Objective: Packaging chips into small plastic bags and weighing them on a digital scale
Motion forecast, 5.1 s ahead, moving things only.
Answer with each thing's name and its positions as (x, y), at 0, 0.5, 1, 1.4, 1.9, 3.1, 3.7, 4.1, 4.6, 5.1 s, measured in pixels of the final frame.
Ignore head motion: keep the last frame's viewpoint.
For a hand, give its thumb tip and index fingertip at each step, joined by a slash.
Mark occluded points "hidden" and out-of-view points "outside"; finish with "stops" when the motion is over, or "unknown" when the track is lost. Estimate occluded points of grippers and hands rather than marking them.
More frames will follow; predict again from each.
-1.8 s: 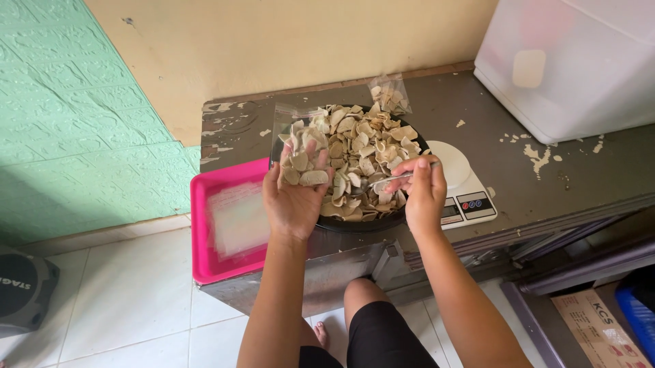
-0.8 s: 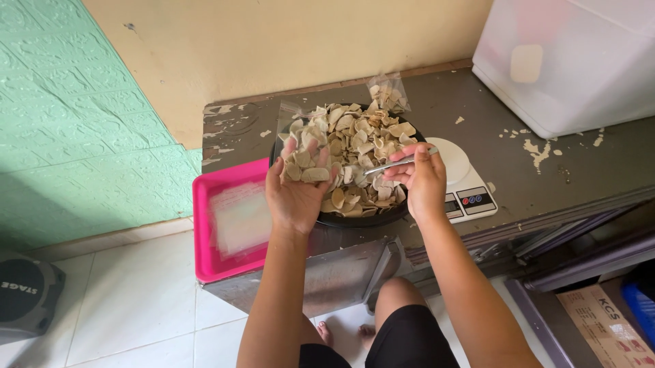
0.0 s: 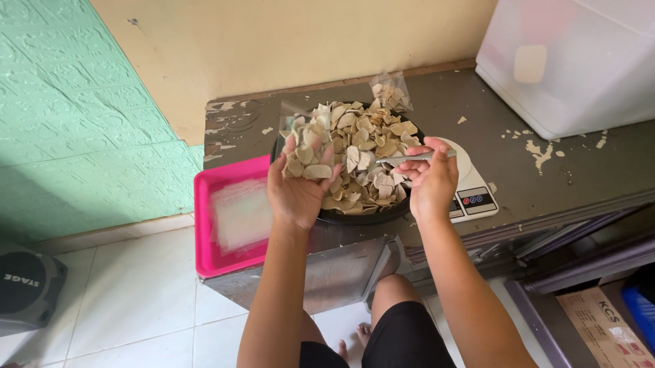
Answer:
small clear plastic bag of chips: (308, 146) (315, 150) (318, 150) (319, 153) (298, 147) (279, 149) (292, 151) (296, 148) (295, 148) (303, 153)
metal spoon: (401, 158) (417, 136) (366, 116) (366, 106) (390, 173) (380, 182) (356, 200) (356, 193) (367, 185) (383, 99)
left hand: (282, 153)/(293, 136) (291, 150)/(304, 134) (295, 148)/(309, 134) (296, 148)/(306, 133) (278, 156)/(276, 140) (254, 167)/(259, 148) (271, 171)/(283, 141) (260, 164)/(284, 142) (257, 162)/(275, 140) (266, 151)/(285, 138)
right hand: (447, 147)/(429, 143) (459, 120)/(440, 118) (399, 88)/(379, 93) (413, 77)/(389, 77) (447, 144)/(427, 152) (403, 166)/(395, 173) (364, 202)/(362, 204) (354, 208)/(352, 204) (384, 196)/(373, 194) (427, 91)/(412, 96)

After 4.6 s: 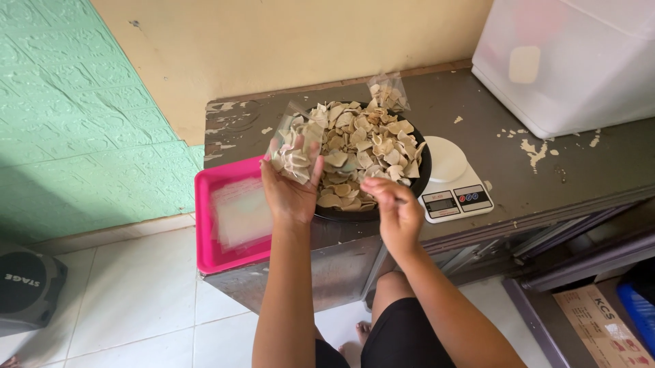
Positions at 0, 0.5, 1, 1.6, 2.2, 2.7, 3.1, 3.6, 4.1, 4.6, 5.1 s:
small clear plastic bag of chips: (296, 146) (304, 150) (304, 151) (302, 150) (303, 150) (303, 150) (303, 150) (304, 150) (305, 149) (310, 152) (312, 155)
metal spoon: (367, 181) (382, 97) (342, 124) (420, 168) (417, 177) (421, 179) (413, 190) (419, 186) (420, 166) (373, 125) (358, 134)
left hand: (259, 160)/(277, 138) (267, 149)/(286, 136) (268, 148)/(287, 135) (266, 154)/(286, 137) (267, 154)/(287, 137) (267, 154)/(287, 137) (267, 154)/(287, 137) (267, 154)/(288, 137) (269, 153)/(289, 137) (273, 150)/(290, 136) (281, 148)/(298, 137)
right hand: (384, 192)/(373, 190) (425, 89)/(410, 93) (376, 103)/(359, 109) (458, 134)/(444, 150) (437, 150)/(427, 164) (453, 148)/(442, 162) (450, 169)/(437, 181) (468, 172)/(448, 179) (472, 152)/(450, 157) (428, 108)/(408, 113) (409, 109)/(385, 108)

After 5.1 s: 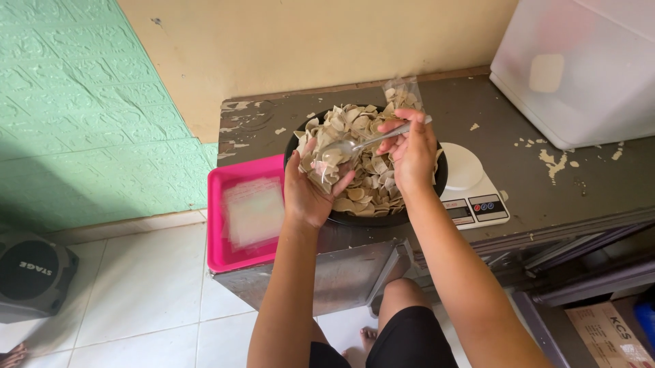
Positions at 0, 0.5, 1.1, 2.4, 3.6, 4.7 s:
small clear plastic bag of chips: (326, 158) (321, 148) (306, 150) (309, 148) (315, 150) (318, 152)
metal spoon: (375, 139) (413, 132) (417, 182) (412, 187) (421, 183) (422, 197)
left hand: (296, 150)/(313, 140) (286, 152)/(297, 140) (283, 159)/(280, 147) (284, 160)/(284, 146) (285, 157)/(290, 142) (287, 155)/(298, 141)
right hand: (428, 115)/(403, 113) (471, 126)/(446, 124) (468, 154)/(446, 163) (443, 167)/(433, 169) (465, 179)/(454, 180) (458, 189)/(449, 190)

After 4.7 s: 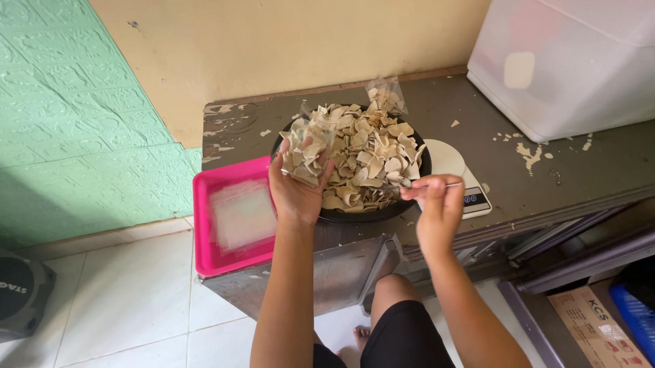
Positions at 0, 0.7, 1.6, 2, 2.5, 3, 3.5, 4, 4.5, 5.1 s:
metal spoon: (409, 188) (392, 199) (394, 191) (383, 186) (389, 130) (347, 142) (423, 170) (419, 190) (408, 197) (394, 202)
right hand: (443, 179)/(435, 181) (404, 205)/(397, 203) (407, 193)/(400, 193) (403, 194)/(394, 193) (419, 136)/(410, 133) (379, 149)/(367, 152) (465, 164)/(453, 165) (437, 176)/(430, 187) (423, 201)/(415, 201) (423, 214)/(413, 211)

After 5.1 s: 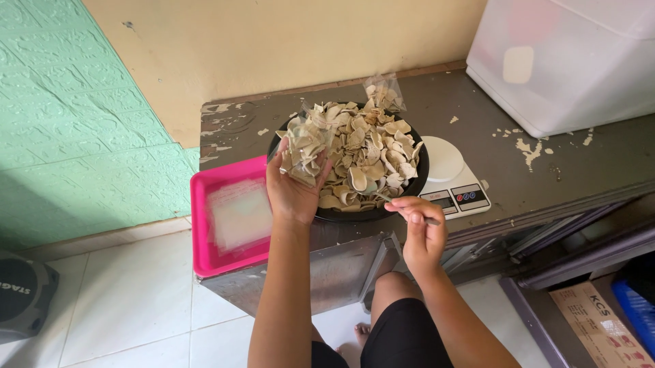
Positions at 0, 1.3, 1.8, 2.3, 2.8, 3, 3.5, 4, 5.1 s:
metal spoon: (391, 201) (371, 132) (421, 182) (403, 164) (404, 177) (402, 183) (415, 185) (420, 182) (400, 150)
left hand: (277, 152)/(284, 137) (281, 153)/(301, 137) (279, 157)/(293, 144) stops
right hand: (420, 213)/(410, 210) (407, 139)/(391, 138) (458, 163)/(447, 169) (401, 158)/(401, 168) (416, 160)/(408, 172) (419, 165)/(410, 177) (444, 187)/(430, 188) (455, 178)/(441, 179) (436, 147)/(424, 149)

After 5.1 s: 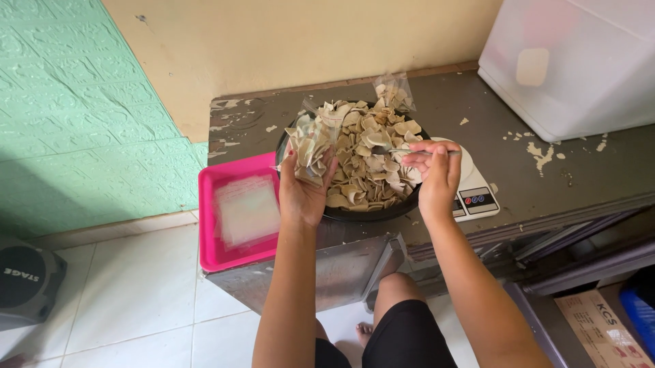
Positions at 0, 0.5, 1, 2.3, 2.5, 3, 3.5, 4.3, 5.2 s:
small clear plastic bag of chips: (312, 145) (312, 147) (322, 149) (304, 148) (303, 151) (300, 151) (314, 159) (361, 167) (388, 159)
metal spoon: (409, 151) (412, 153) (424, 137) (373, 115) (363, 128) (444, 128) (385, 196) (424, 212) (443, 207)
left hand: (292, 151)/(304, 138) (292, 151)/(305, 138) (303, 149)/(322, 142) (284, 153)/(307, 138) (284, 160)/(304, 141) (294, 161)/(294, 141) (311, 170)/(294, 147) (340, 172)/(341, 159) (365, 162)/(360, 149)
right hand: (447, 150)/(434, 151) (450, 151)/(437, 151) (468, 136)/(456, 135) (422, 121)/(398, 110) (408, 129)/(382, 123) (490, 131)/(468, 113) (347, 178)/(347, 153) (395, 151)/(383, 152) (422, 146)/(418, 142)

